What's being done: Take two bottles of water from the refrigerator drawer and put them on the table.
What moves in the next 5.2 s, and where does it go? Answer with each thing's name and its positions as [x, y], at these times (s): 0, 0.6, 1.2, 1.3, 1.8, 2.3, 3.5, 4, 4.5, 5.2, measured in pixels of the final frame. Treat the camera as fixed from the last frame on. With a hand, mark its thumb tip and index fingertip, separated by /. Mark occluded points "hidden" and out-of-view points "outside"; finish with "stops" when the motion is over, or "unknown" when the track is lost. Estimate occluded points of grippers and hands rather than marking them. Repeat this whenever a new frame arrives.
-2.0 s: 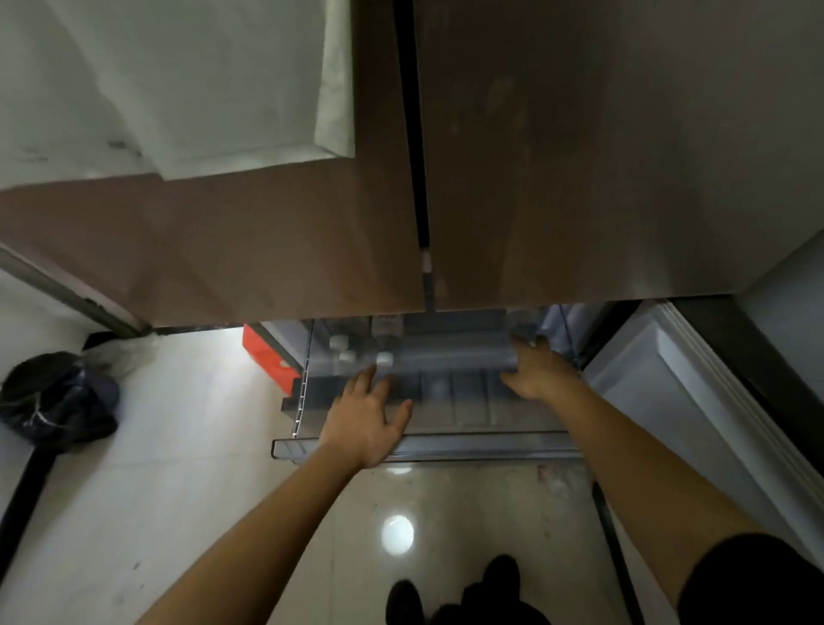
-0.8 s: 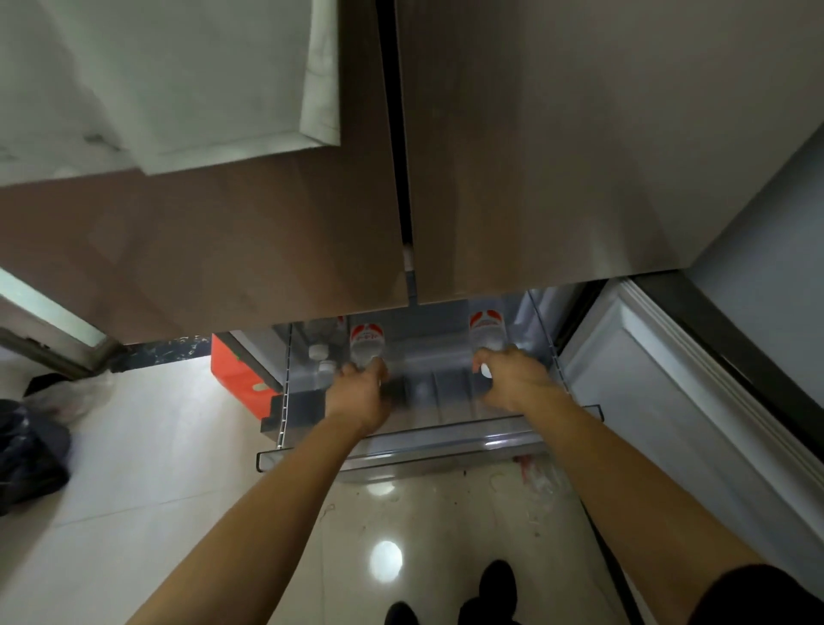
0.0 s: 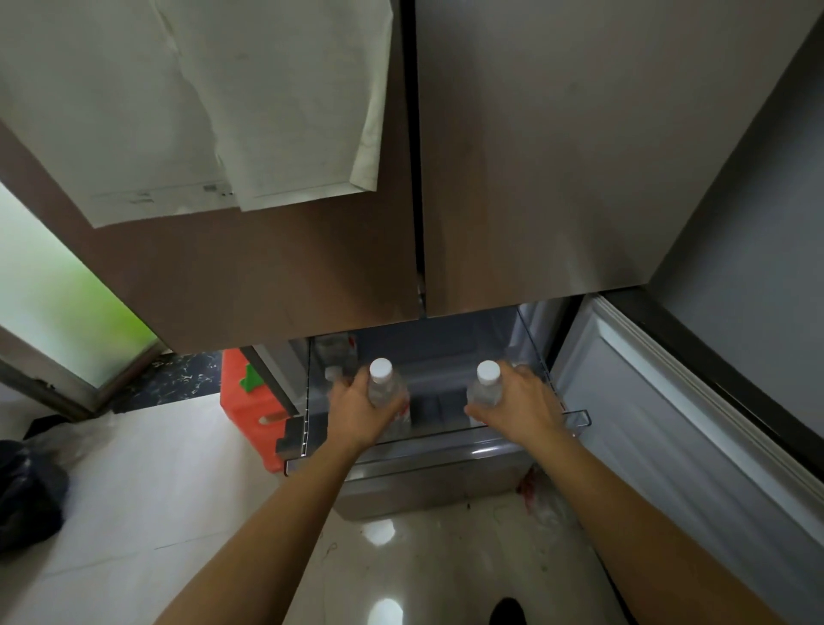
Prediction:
clear water bottle with white cap and red label: [388, 394] [363, 384] [138, 489] [32, 584] hidden hidden hidden hidden hidden hidden
clear water bottle with white cap and red label: [484, 393] [472, 380] [300, 411] [240, 448] hidden hidden hidden hidden hidden hidden
left hand: [407, 400]/[378, 374] [387, 395]/[352, 358] [189, 482]/[69, 477] [99, 558]/outside unknown
right hand: [464, 410]/[490, 370] [452, 403]/[470, 359] [284, 445]/[298, 356] [228, 477]/[246, 377] unknown

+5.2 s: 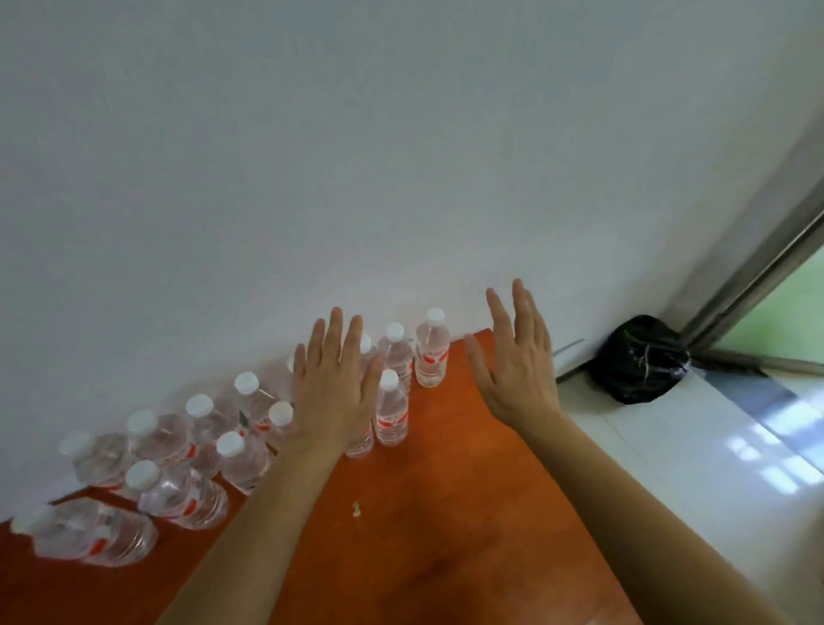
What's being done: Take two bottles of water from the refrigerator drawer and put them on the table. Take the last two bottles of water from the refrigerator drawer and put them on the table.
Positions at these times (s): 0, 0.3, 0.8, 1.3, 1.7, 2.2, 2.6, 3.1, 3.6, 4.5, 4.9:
left hand: [376, 353]/[353, 315] [611, 354]/[577, 290] unknown
right hand: [469, 334]/[493, 289] [733, 405]/[800, 354] unknown

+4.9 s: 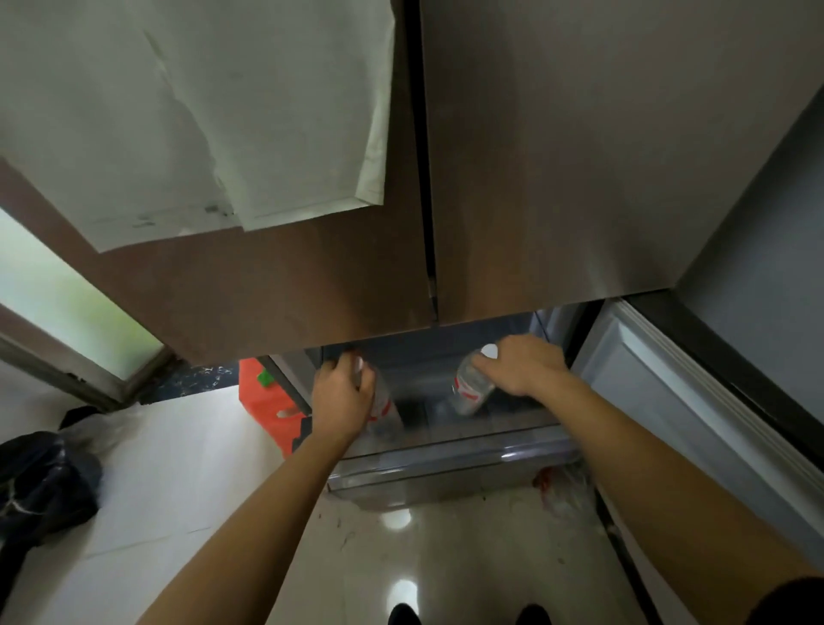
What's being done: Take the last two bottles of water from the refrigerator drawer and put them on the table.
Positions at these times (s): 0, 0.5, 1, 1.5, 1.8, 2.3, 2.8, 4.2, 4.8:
clear water bottle with white cap and red label: [474, 381] [463, 406] [444, 388] [307, 452] outside hidden hidden outside outside
clear water bottle with white cap and red label: [376, 401] [384, 410] [368, 400] [153, 570] outside hidden hidden hidden hidden
left hand: [367, 366]/[360, 364] [412, 430]/[358, 363] [398, 414]/[363, 382] [215, 545]/[104, 556] outside unknown
right hand: [473, 351]/[499, 360] [444, 420]/[473, 375] [424, 408]/[433, 365] [279, 485]/[279, 414] outside unknown

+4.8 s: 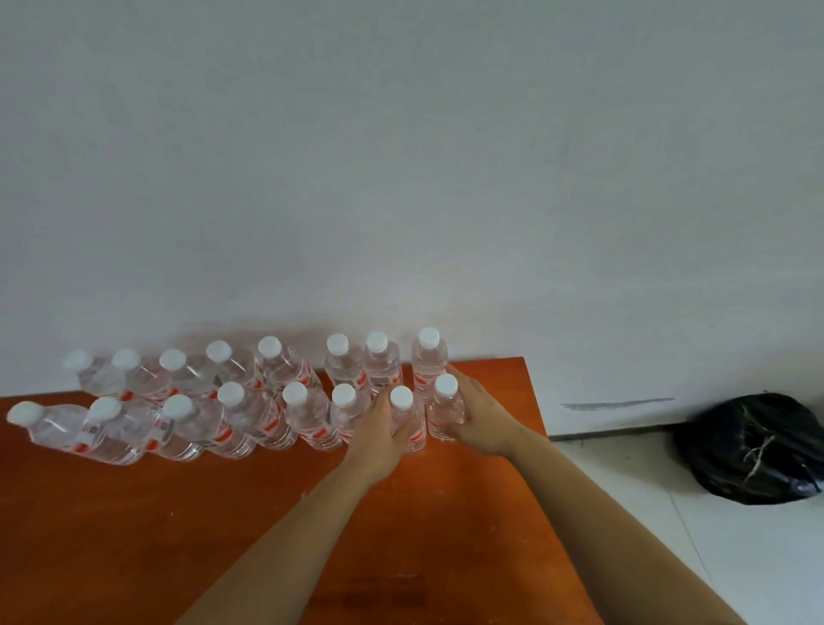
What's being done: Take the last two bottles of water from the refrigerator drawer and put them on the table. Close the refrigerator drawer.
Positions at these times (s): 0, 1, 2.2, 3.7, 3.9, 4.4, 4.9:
clear water bottle with white cap and red label: [445, 407] outside hidden hidden hidden hidden hidden
clear water bottle with white cap and red label: [407, 419] outside hidden hidden hidden hidden hidden
left hand: [423, 414]/[404, 385] [781, 450]/[737, 248] unknown
right hand: [430, 420]/[433, 367] outside unknown

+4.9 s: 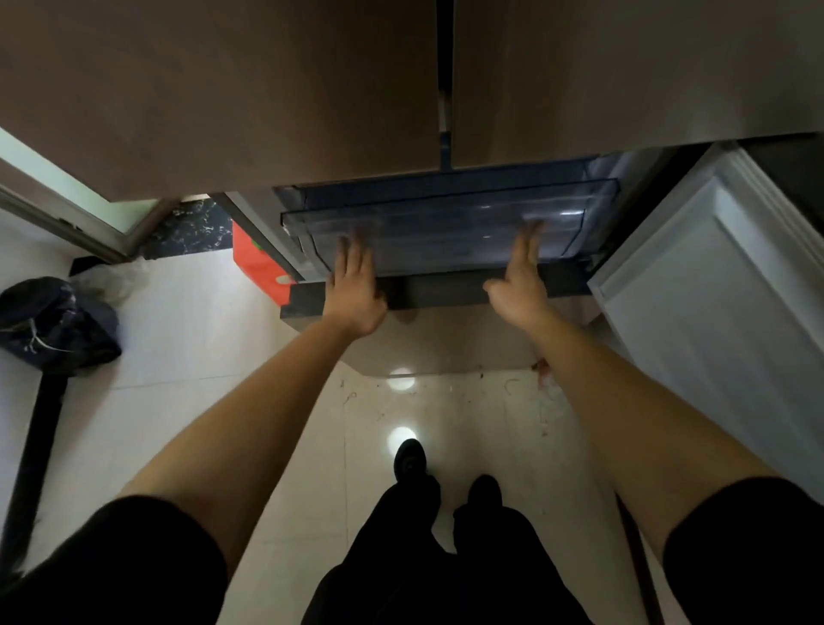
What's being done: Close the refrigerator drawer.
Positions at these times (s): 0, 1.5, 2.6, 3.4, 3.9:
clear plastic refrigerator drawer: [448, 229] [430, 208] [430, 208] hidden hidden
brown refrigerator door with white lining: [727, 303] outside [536, 523] [400, 306] [438, 261]
left hand: [380, 292]/[366, 236] outside [381, 606]/[456, 597] [147, 268]/[169, 252] [239, 228]/[174, 219]
right hand: [492, 285]/[529, 215] outside [545, 599]/[625, 512] [340, 279]/[432, 245] [347, 250]/[424, 201]

